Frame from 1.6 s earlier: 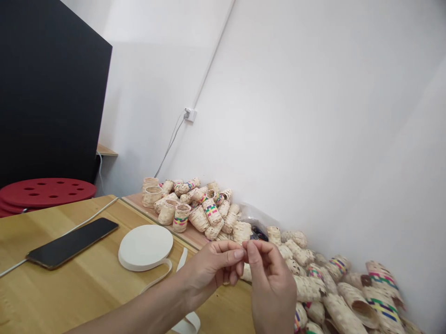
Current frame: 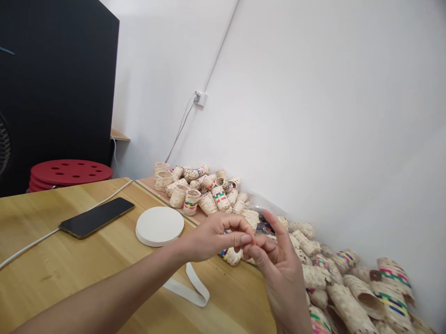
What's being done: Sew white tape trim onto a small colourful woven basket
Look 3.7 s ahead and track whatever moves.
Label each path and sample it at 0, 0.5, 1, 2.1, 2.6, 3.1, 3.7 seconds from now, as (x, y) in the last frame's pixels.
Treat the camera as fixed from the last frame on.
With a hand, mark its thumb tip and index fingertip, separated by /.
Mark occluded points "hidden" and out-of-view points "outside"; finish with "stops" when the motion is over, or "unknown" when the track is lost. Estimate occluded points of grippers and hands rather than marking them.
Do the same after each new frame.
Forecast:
needle with red thread: (251, 244) (252, 241) (254, 246) (261, 253) (249, 298) (236, 260) (229, 291)
left hand: (256, 239)/(251, 247) (256, 233)/(249, 241) (258, 243)/(263, 248) (230, 251)/(233, 245) (280, 260)/(284, 251) (245, 229)/(248, 232) (225, 207)/(231, 209)
right hand: (252, 242)/(263, 213) (254, 243)/(261, 214) (253, 244)/(256, 215) (298, 281)/(291, 265) (262, 252)/(258, 255) (233, 264)/(234, 271) (227, 301)/(233, 310)

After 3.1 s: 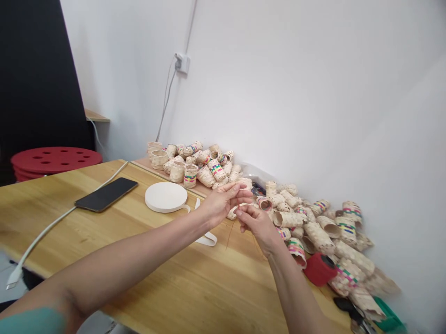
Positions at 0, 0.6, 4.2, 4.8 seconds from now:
needle with red thread: (237, 208) (234, 228) (286, 280) (285, 281)
left hand: (242, 185)/(245, 187) (225, 170)/(229, 171) (280, 282)/(281, 282) (281, 282)/(279, 286)
right hand: (235, 210)/(236, 216) (232, 236)/(237, 242) unknown

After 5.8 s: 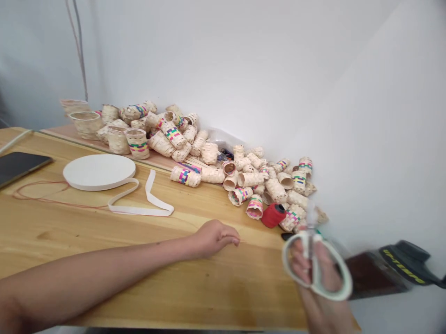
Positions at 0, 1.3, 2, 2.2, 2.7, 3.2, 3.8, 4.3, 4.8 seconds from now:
needle with red thread: (238, 241) (161, 224) (168, 231) (168, 238) (166, 226) (164, 227) (159, 228) (134, 239) (148, 232)
white-handled scissors: (313, 252) (313, 289) (313, 289) (313, 289) (313, 289) (313, 289) hidden hidden hidden
short piece of red thread: hidden (221, 240) (242, 257) (251, 266) (259, 240) hidden hidden hidden hidden
left hand: (242, 235)/(239, 245) (166, 204)/(166, 214) (172, 230)/(163, 247) (170, 236)/(172, 247) (158, 227)/(160, 232) unknown
right hand: (326, 248)/(305, 233) (238, 254)/(235, 255) (268, 266)/(265, 258) (293, 248)/(291, 243) (300, 201)/(299, 200) (268, 189)/(269, 187) (208, 210)/(204, 203) unknown

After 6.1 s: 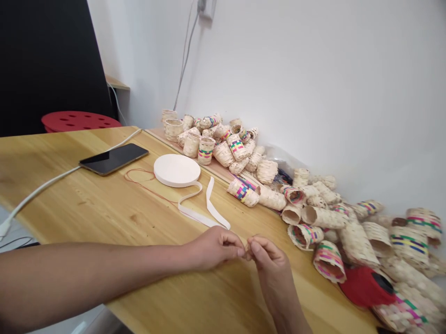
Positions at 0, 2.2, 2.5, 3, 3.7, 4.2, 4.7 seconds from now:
needle with red thread: (247, 253) (221, 236) stops
woven basket with pink and blue band: (243, 192) (243, 192) (243, 192) (253, 187) (228, 168) (219, 168) (219, 168)
plain woven basket: (272, 199) (272, 199) (272, 199) (272, 199) (272, 199) (271, 196) (247, 200)
left hand: (247, 252)/(242, 261) (243, 234)/(246, 233) (236, 178)/(235, 180) (249, 189)/(246, 194) (235, 162)/(236, 151) (265, 205)/(268, 181) (246, 209)/(269, 180)
right hand: (251, 243)/(246, 250) (276, 246)/(271, 240) (281, 239)/(283, 226) (275, 245)/(277, 230) (275, 240)/(272, 230) (278, 240)/(273, 231) (284, 236)/(282, 223)

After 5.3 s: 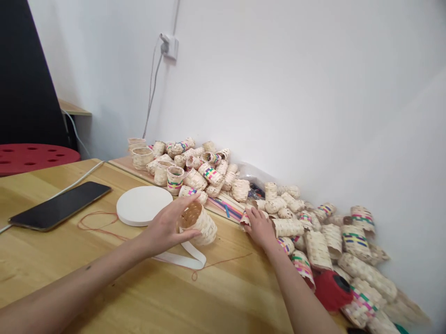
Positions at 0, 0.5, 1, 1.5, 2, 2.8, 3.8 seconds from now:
plain woven basket: (198, 223) (189, 219) (190, 221) (192, 224) (197, 239) (228, 226) (222, 237)
small woven basket with pink and green band: (247, 219) (248, 215) (248, 212) (248, 212) (241, 215) hidden (211, 215)
short blue strip: (226, 211) (226, 211) (226, 205) (266, 194) hidden hidden hidden
left hand: (197, 229)/(198, 196) (193, 221)/(195, 190) (193, 226)/(202, 201) (195, 230)/(203, 204) (203, 255)/(211, 212) (197, 230)/(206, 215) outside
right hand: (250, 225)/(247, 209) (242, 220)/(239, 212) (228, 210)/(232, 206) (264, 197)/(266, 195) (240, 221)/(240, 199) (226, 235)/(235, 218) outside

